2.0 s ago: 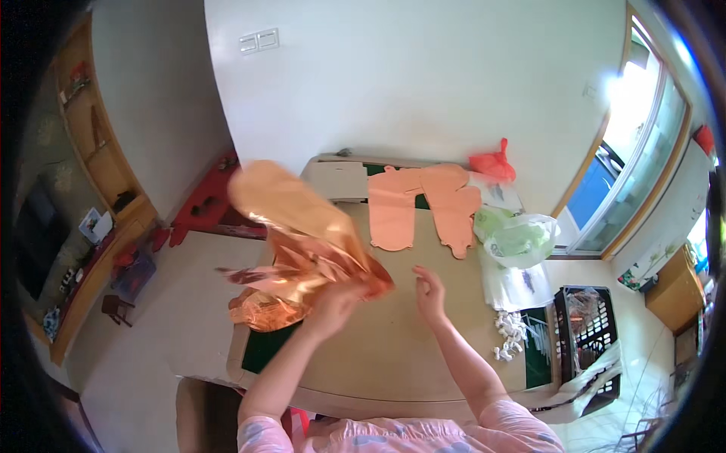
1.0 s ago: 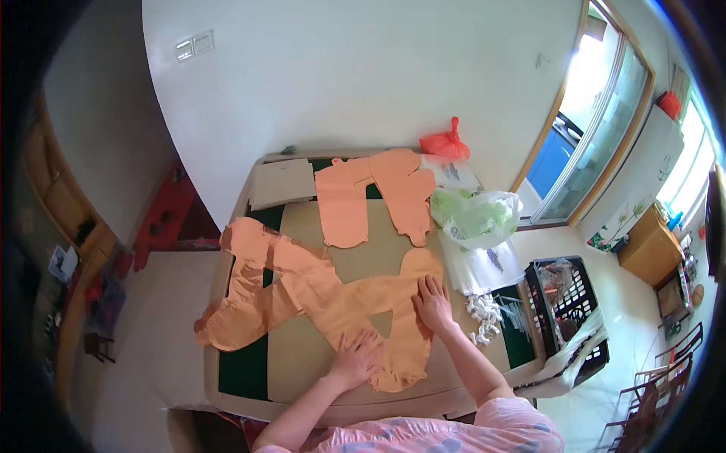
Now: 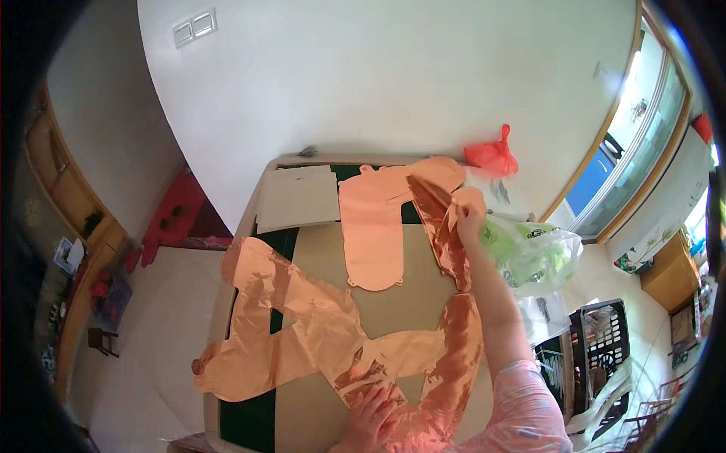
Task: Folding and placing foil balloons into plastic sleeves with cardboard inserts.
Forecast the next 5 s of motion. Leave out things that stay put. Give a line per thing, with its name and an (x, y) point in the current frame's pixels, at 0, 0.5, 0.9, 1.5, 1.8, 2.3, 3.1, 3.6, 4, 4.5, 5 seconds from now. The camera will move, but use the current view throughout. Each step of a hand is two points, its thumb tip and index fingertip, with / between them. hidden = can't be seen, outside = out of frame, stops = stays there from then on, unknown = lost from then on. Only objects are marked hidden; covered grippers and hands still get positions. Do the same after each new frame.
rose-gold foil shaped balloon: (445, 229) (453, 222) (458, 265) (427, 349) (414, 360) stops
left hand: (393, 419)/(394, 404) (394, 416)/(395, 401) (386, 409)/(386, 395) (362, 401)/(359, 381) (356, 395)/(354, 376) (353, 394)/(351, 375) (367, 326)/(368, 311) (364, 274)/(362, 271) (371, 277)/(368, 271) (369, 283)/(371, 276) (370, 269)/(364, 266)
right hand: (457, 204)/(461, 208) (485, 174)/(486, 175) (452, 293)/(456, 290) (408, 394)/(410, 373) (408, 395)/(410, 374) (406, 398)/(409, 377) (406, 314)/(404, 294) (387, 277)/(379, 267) (385, 258)/(386, 256) (389, 250)/(391, 252) (387, 252)/(389, 253)

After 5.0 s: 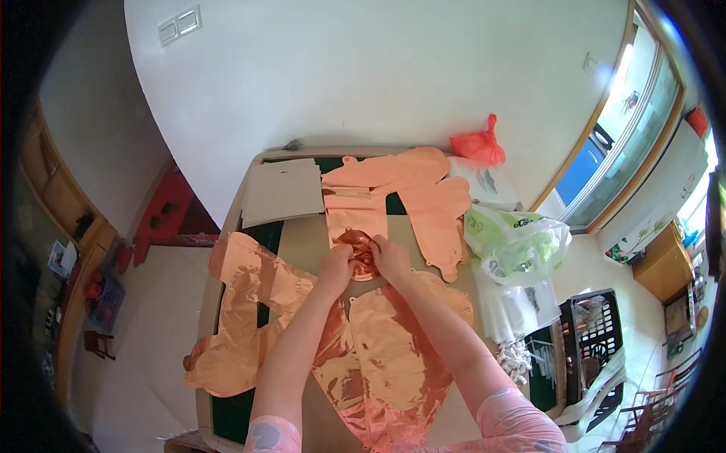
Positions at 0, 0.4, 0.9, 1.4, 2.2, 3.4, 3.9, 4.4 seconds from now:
rose-gold foil shaped balloon: (356, 226) (356, 226) (357, 222) (384, 180) (475, 290) (423, 345) (404, 355) (405, 362)
left hand: (354, 260)/(349, 257) (347, 247)/(346, 247) (345, 253)/(340, 234) (366, 230)/(359, 204) (419, 318)/(423, 295) (401, 408)/(416, 391) (375, 401)/(384, 389) (353, 399)/(351, 381)
right hand: (371, 243)/(374, 244) (367, 246)/(371, 244) (381, 229)/(382, 226) (429, 194)/(427, 186) (551, 251)/(545, 240) (438, 320)/(432, 308) (426, 323)/(419, 301) (432, 368)/(433, 349)

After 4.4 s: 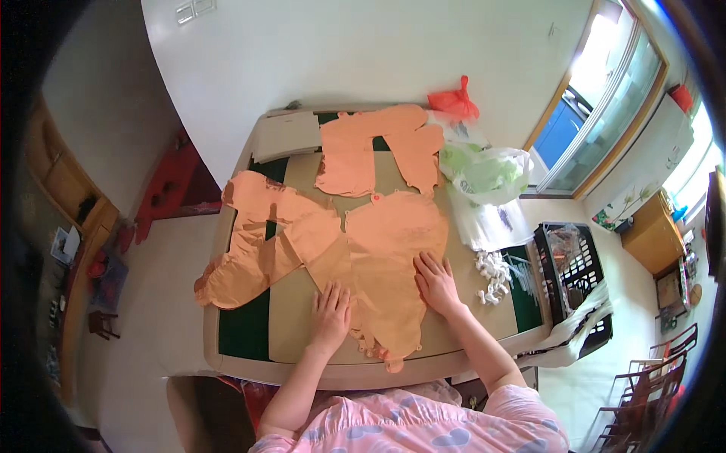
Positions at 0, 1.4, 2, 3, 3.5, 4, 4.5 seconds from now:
left hand: (348, 308)/(346, 289) (391, 306)/(393, 283) (392, 306)/(394, 281) (387, 264)/(388, 251) (396, 260)/(391, 239) (392, 262)/(383, 239) (395, 261)/(385, 240)
right hand: (418, 277)/(418, 259) (416, 278)/(416, 260) (426, 263)/(432, 256) (405, 284)/(402, 264) (411, 257)/(413, 243) (416, 196)/(421, 198) (419, 205)/(428, 200)

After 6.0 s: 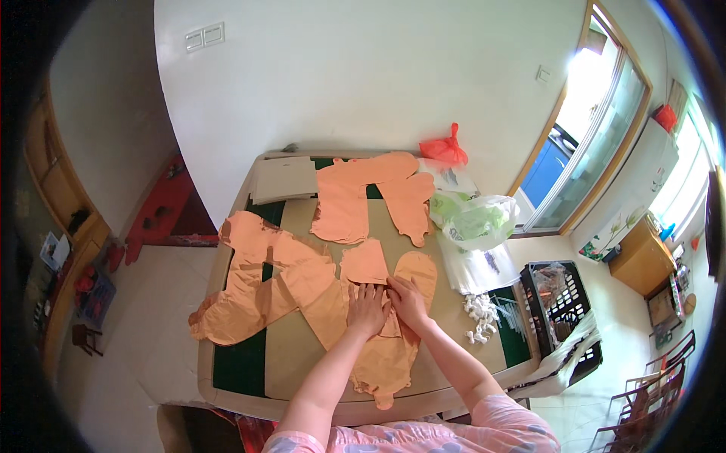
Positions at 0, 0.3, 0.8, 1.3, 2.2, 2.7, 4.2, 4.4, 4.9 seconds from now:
rose-gold foil letter balloon: (331, 317) (331, 317) (331, 317) (331, 317) (331, 317) (331, 317) (358, 303) stops
rose-gold foil shaped balloon: (378, 317) (379, 317) (378, 317) (378, 318) (374, 322) (376, 325) (380, 360) stops
right hand: (392, 292)/(390, 279) (402, 289)/(398, 275) (397, 292)/(391, 280) (396, 300)/(389, 280) (389, 307)/(386, 287) stops

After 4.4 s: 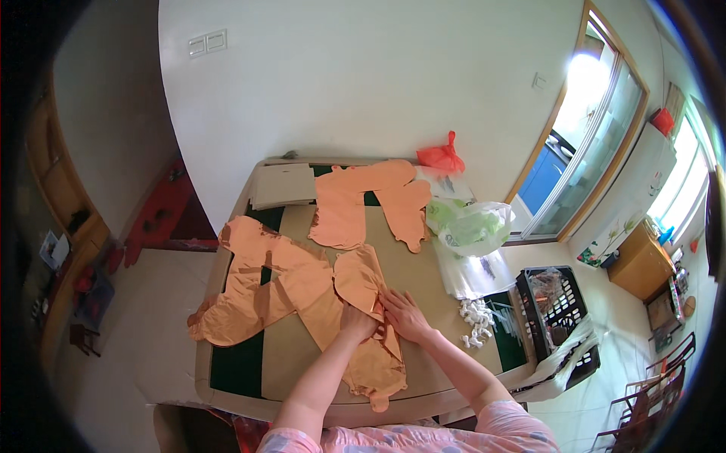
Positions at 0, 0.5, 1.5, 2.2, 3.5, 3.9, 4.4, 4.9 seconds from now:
right hand: (389, 312)/(384, 294) (385, 312)/(382, 294) (398, 331)/(388, 316) (426, 375)/(404, 364) (386, 313)/(382, 296) (387, 309)/(383, 293) (416, 368)/(400, 352) (384, 313)/(378, 296)

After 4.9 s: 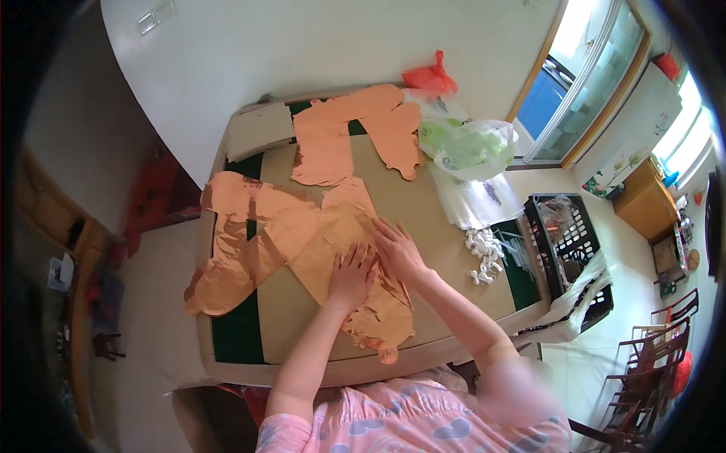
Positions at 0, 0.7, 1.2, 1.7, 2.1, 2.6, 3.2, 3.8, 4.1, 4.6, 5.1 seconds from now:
rose-gold foil letter balloon: (343, 255) (349, 265) (347, 264) (354, 265) (352, 268) (342, 264) (362, 273) stops
left hand: (372, 273)/(368, 251) (289, 259)/(282, 254) (322, 229)/(306, 217) (354, 208)/(350, 209) (355, 226)/(351, 210) (276, 254)/(279, 247) (346, 243)/(338, 225) (360, 247)/(350, 227) (360, 250)/(351, 230) (385, 339)/(388, 323) (386, 354)/(388, 336)
right hand: (380, 251)/(372, 232) (368, 242)/(367, 223) (369, 241)/(368, 223) (367, 243)/(366, 224) (368, 244)/(361, 226) (368, 243)/(360, 229) (370, 246)/(365, 230) (371, 240)/(364, 226) (366, 237)/(365, 221) (365, 238)/(365, 220) unknown

